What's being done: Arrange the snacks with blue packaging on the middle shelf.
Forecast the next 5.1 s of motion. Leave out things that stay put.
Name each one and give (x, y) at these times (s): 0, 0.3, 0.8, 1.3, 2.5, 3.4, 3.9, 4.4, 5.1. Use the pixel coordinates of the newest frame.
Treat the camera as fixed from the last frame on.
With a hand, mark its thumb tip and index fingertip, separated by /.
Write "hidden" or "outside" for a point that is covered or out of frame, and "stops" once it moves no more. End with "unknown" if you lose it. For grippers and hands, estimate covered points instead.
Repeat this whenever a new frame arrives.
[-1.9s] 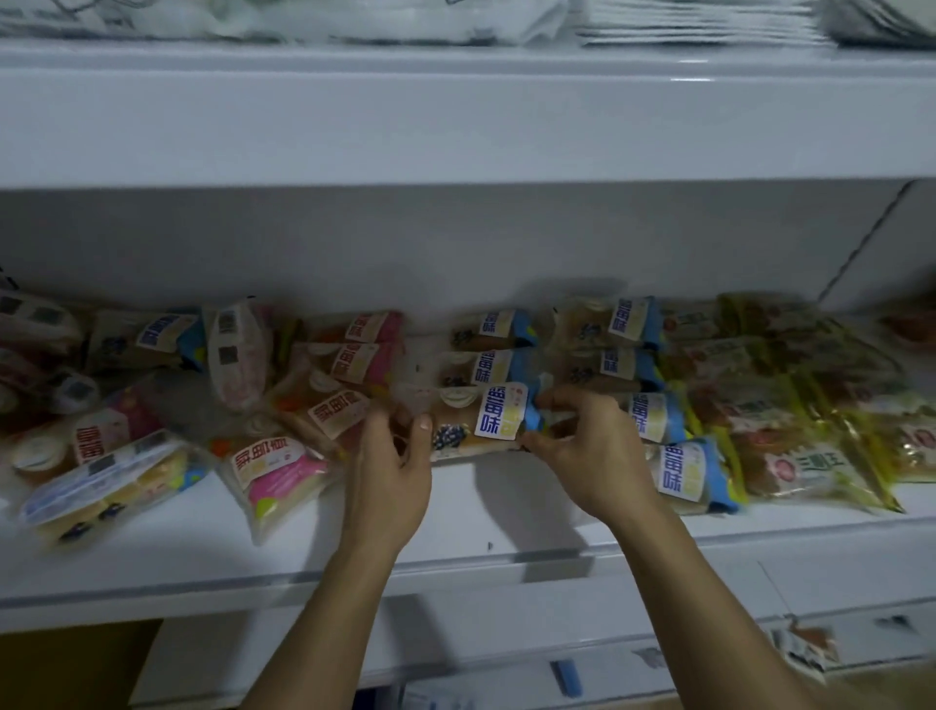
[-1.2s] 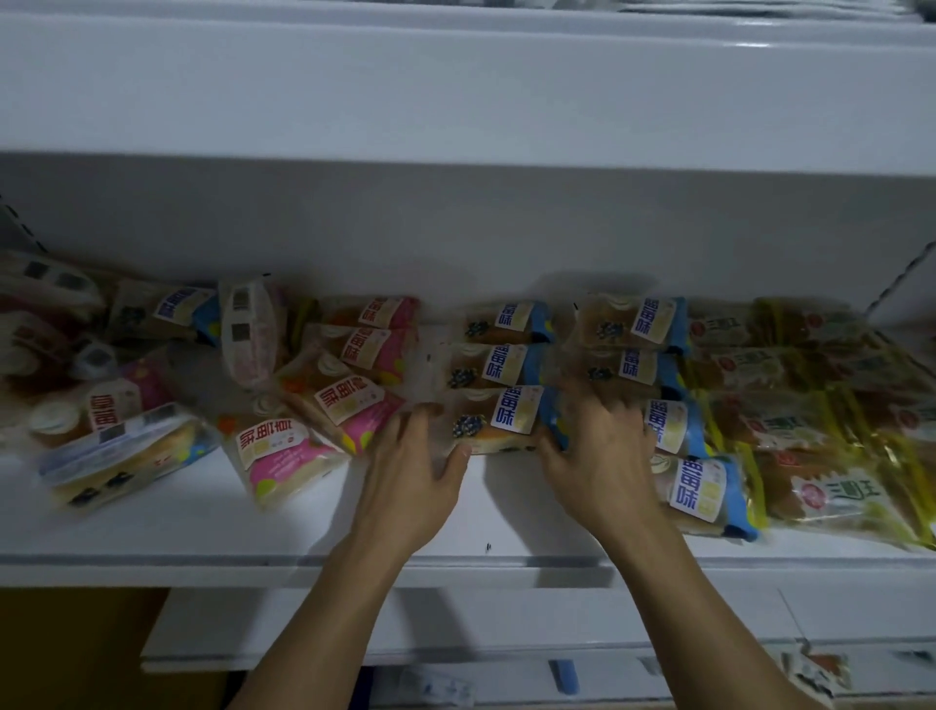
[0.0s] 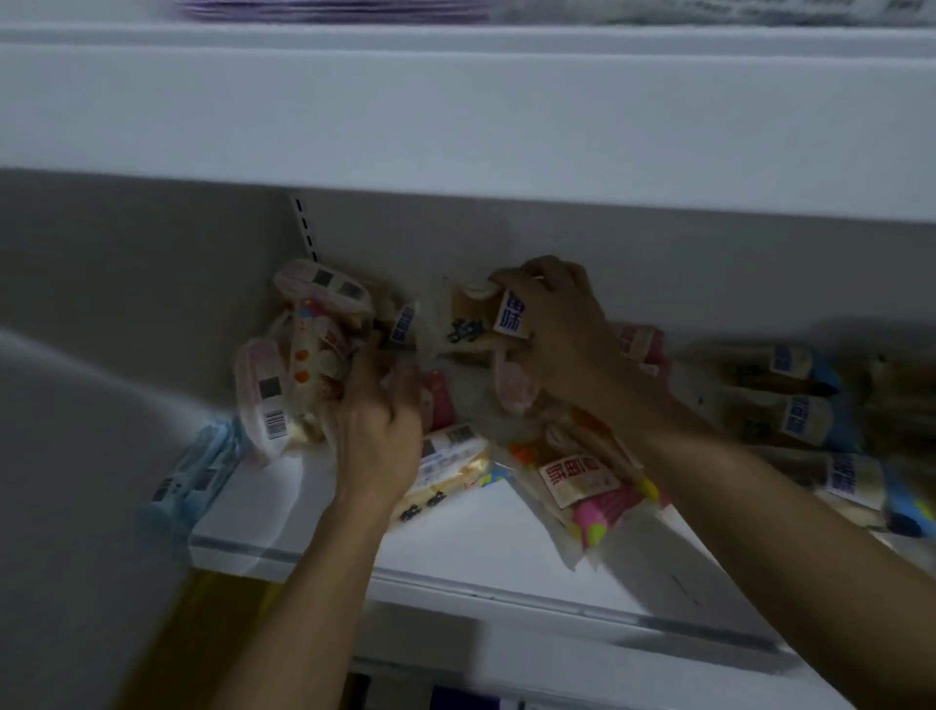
blue blueberry bread packet: (834, 486) (834, 486) (834, 486) (834, 486) (834, 486) (812, 474) stops
blue blueberry bread packet: (487, 316) (633, 383) (875, 540) (854, 569) stops
blue blueberry bread packet: (398, 322) (398, 322) (398, 322) (398, 322) (398, 322) (398, 322) (398, 322) (402, 324) (463, 332)
left hand: (407, 361)/(395, 334) (580, 371)/(576, 353) (789, 511)/(773, 519) (786, 559)/(791, 572) (833, 528)/(764, 469) (751, 390)/(677, 381) (632, 407)/(611, 386) (400, 411)/(397, 393) (384, 341)/(391, 341)
right hand: (510, 351)/(497, 279) (648, 421)/(698, 340) outside outside (798, 395)/(792, 376) (864, 450)/(833, 422) (731, 397)/(716, 389) (423, 353)/(422, 303) (476, 361)/(490, 311)

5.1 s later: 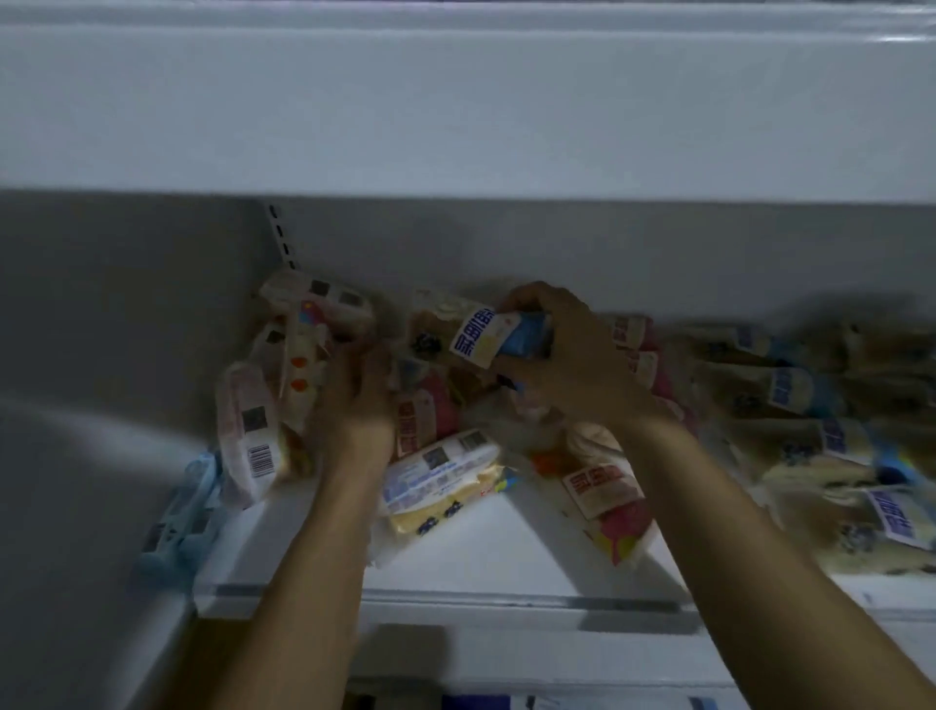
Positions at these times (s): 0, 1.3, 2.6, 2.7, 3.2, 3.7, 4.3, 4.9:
blue blueberry bread packet: (471, 335) (819, 350) (764, 332) stops
blue blueberry bread packet: (363, 374) (363, 374) (363, 374) (363, 374) (378, 330) (523, 383) (802, 416) (827, 382)
left hand: (391, 351)/(395, 350) (753, 346)/(763, 342) (383, 435)/(353, 412) (382, 421)/(362, 424) (385, 438)/(356, 403) (457, 334)/(494, 336) (729, 417)/(724, 379) (770, 356)/(780, 350)
right hand: (492, 364)/(503, 312) (903, 351)/(904, 340) (471, 413)/(451, 388) (408, 380)/(401, 353) (391, 349)/(403, 302) (588, 420)/(601, 370) (897, 436)/(930, 439) (896, 381)/(898, 376)

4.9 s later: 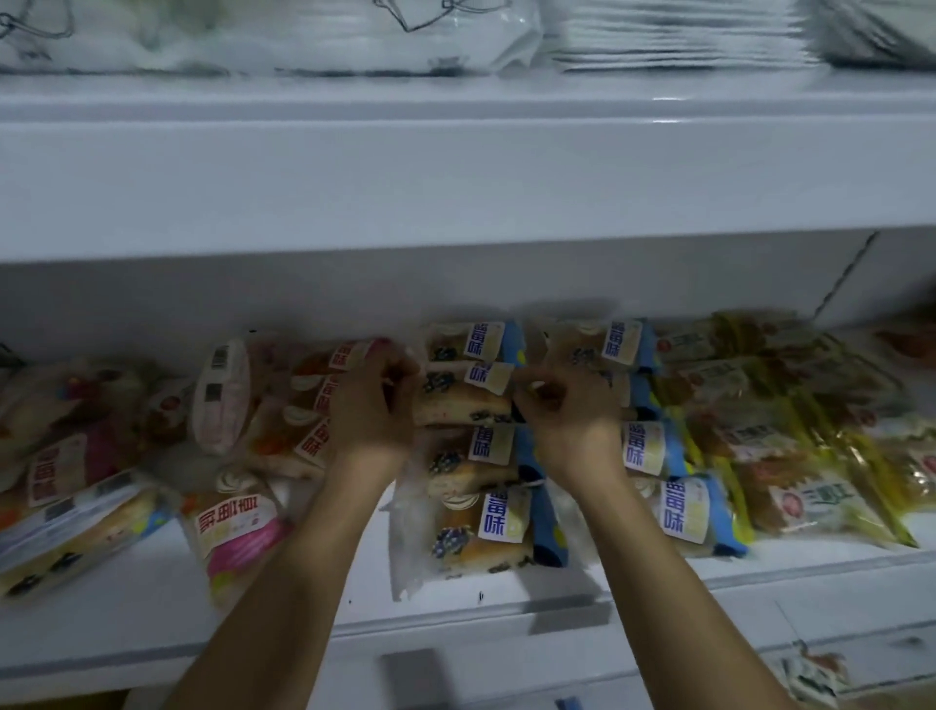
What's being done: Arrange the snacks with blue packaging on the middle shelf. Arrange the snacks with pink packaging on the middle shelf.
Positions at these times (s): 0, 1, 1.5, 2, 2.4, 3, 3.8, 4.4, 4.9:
pink strawberry bread packet: (292, 439) (292, 439) (254, 421) (172, 382) (183, 387) (247, 400) (330, 451) stops
pink strawberry bread packet: (237, 527) (237, 527) (237, 527) (237, 527) (237, 527) (237, 527) (239, 529) (298, 520) (287, 524)
left hand: (404, 373)/(412, 367) (240, 470)/(247, 442) (237, 454)/(226, 376) (119, 404)/(119, 371) (126, 413)/(125, 376) (198, 438)/(193, 389) (195, 490)/(211, 462) (233, 546)/(234, 507) (230, 413)/(218, 396)
right hand: (517, 386)/(509, 383) (294, 467)/(314, 412) (229, 451)/(267, 394) (322, 401)/(329, 361) (277, 389)/(304, 358) (273, 384)/(289, 368) (203, 541)/(268, 504) (308, 540)/(331, 506) (310, 482)/(314, 475)

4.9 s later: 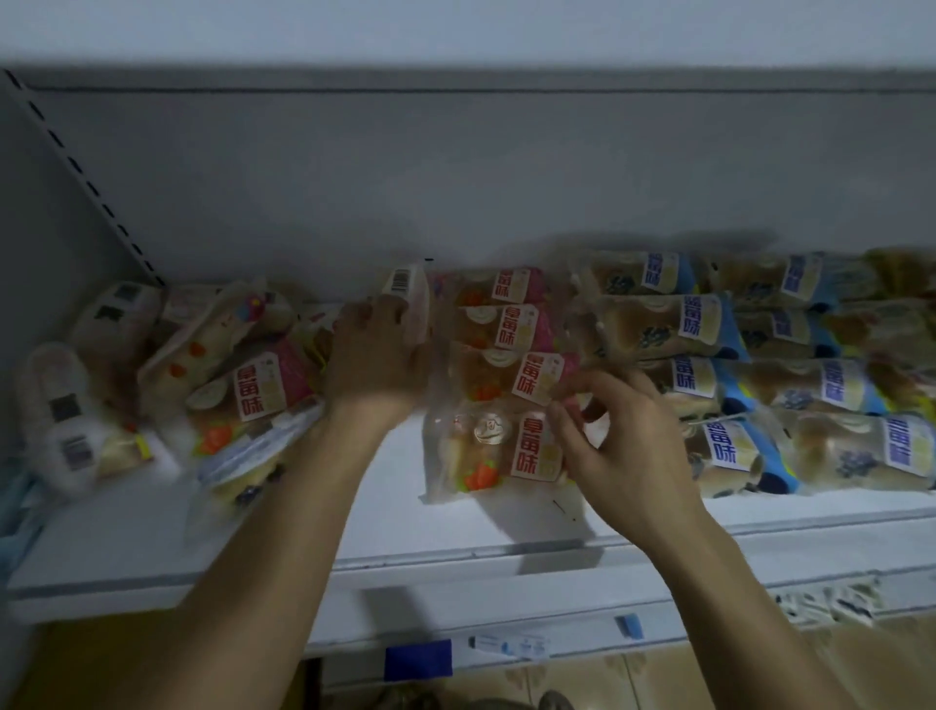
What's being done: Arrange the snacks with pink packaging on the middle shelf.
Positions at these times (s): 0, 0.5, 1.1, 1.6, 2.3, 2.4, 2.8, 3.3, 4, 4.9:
pink strawberry bread packet: (405, 303) (443, 337) (479, 359) (482, 312) (389, 291) (387, 294) stops
yellow sandwich bread packet: (317, 328) (317, 328) (317, 328) (376, 308) (293, 244) (293, 249) (439, 283) (895, 347) (923, 271) hidden
left hand: (423, 339)/(402, 322) (407, 349)/(442, 311) (422, 357)/(427, 380) (394, 311)/(370, 282) (301, 294)/(274, 217) (298, 299)/(271, 222) (409, 330)/(438, 244) (811, 336)/(779, 293) (891, 279)/(859, 258) (506, 441)/(454, 395)
right hand: (552, 407)/(554, 401) (493, 335)/(498, 248) (530, 360)/(559, 327) (539, 327)/(536, 284) (421, 271)/(414, 253) (418, 285)/(420, 266) (469, 251)/(484, 230) outside outside (704, 424)/(659, 348)

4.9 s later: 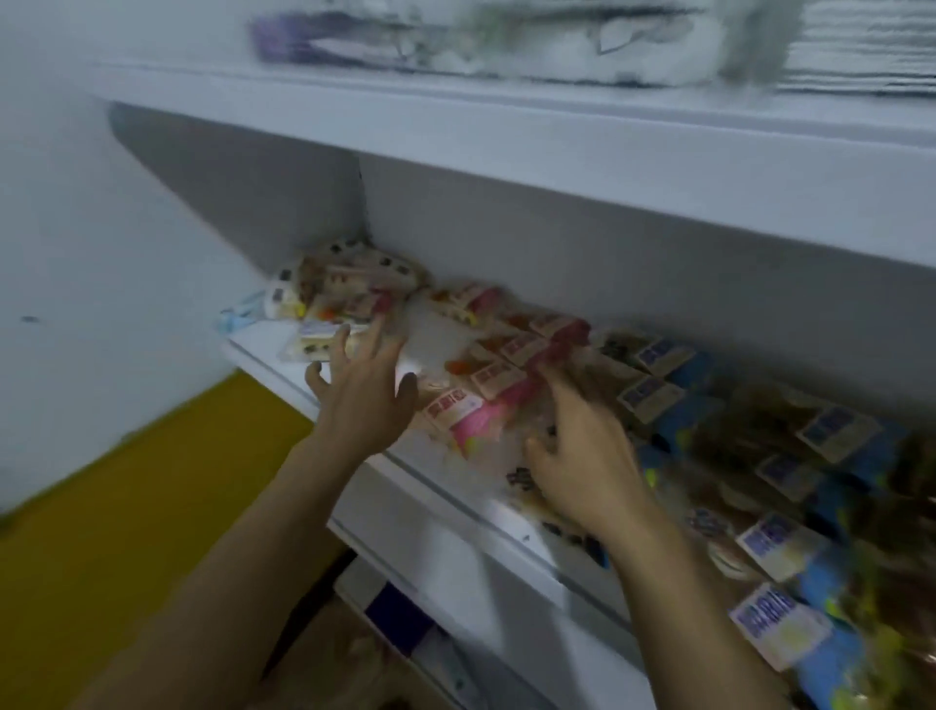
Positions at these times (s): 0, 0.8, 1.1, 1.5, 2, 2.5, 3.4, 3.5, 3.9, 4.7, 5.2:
blue blueberry bread packet: (325, 343) (381, 311) (476, 347) (704, 470) (802, 460) (811, 464) stops
pink strawberry bread packet: (354, 307) (354, 307) (354, 307) (354, 307) (354, 307) (354, 307) (366, 313) (363, 316) (363, 297) (417, 291) (442, 313)
left hand: (412, 372)/(403, 331) (353, 300)/(362, 283) (449, 313)/(452, 281) (651, 428)/(646, 421) (761, 467)/(751, 384) (630, 398)/(621, 378) (355, 295)/(370, 271) (350, 289)/(368, 272) (359, 237)/(356, 230) (395, 264)/(397, 264) (427, 285)/(427, 277)
right hand: (527, 429)/(533, 364) (393, 298)/(427, 303) (519, 338)/(539, 362) (795, 495)/(838, 535) (891, 500)/(898, 493) (880, 514)/(907, 477) (364, 301)/(382, 273) (355, 291)/(389, 264) (398, 272)/(389, 260) (442, 309)/(449, 298) (473, 330)/(476, 318)

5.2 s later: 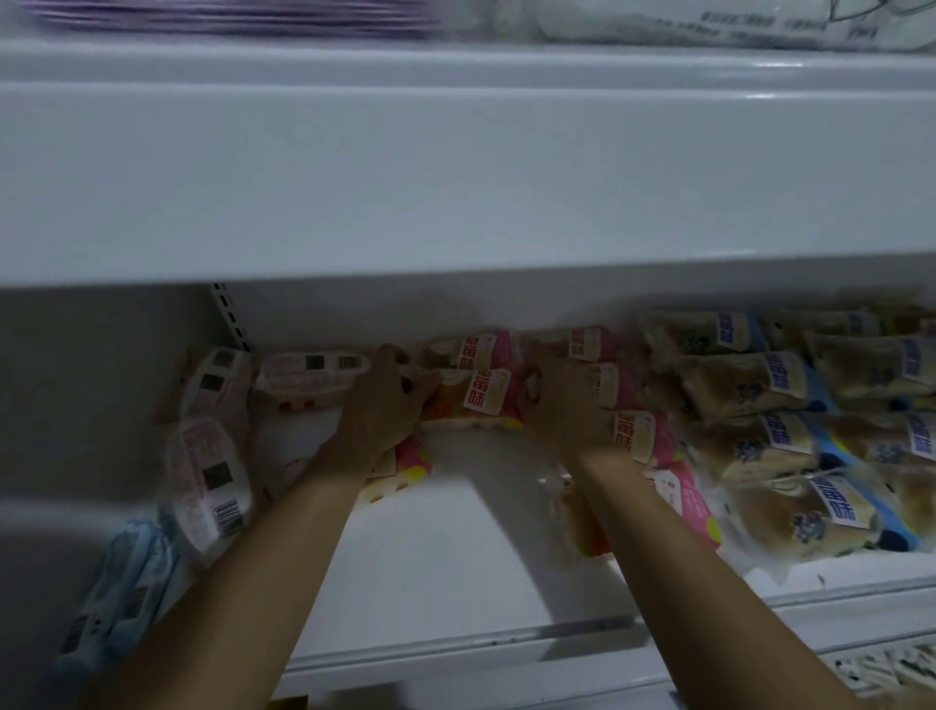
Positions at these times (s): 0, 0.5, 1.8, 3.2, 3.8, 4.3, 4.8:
pink strawberry bread packet: (472, 395) (463, 399) (457, 410) stops
pink strawberry bread packet: (388, 468) (353, 469) (453, 479) (463, 458) (472, 479) (441, 515) (441, 515)
pink strawberry bread packet: (212, 486) (212, 486) (212, 486) (212, 486) (212, 486) (203, 512) (218, 609)
left hand: (438, 370)/(410, 358) (374, 484)/(368, 466) (437, 499)/(414, 423) (422, 418)/(421, 406) (414, 437)/(423, 408) (296, 539)/(264, 465) (267, 552)/(314, 470)
right hand: (532, 396)/(521, 380) (512, 390)/(507, 380) (503, 468)/(516, 419) (484, 413)/(491, 399) (465, 483)/(471, 425) (394, 498)/(389, 451) (361, 489)/(374, 406)

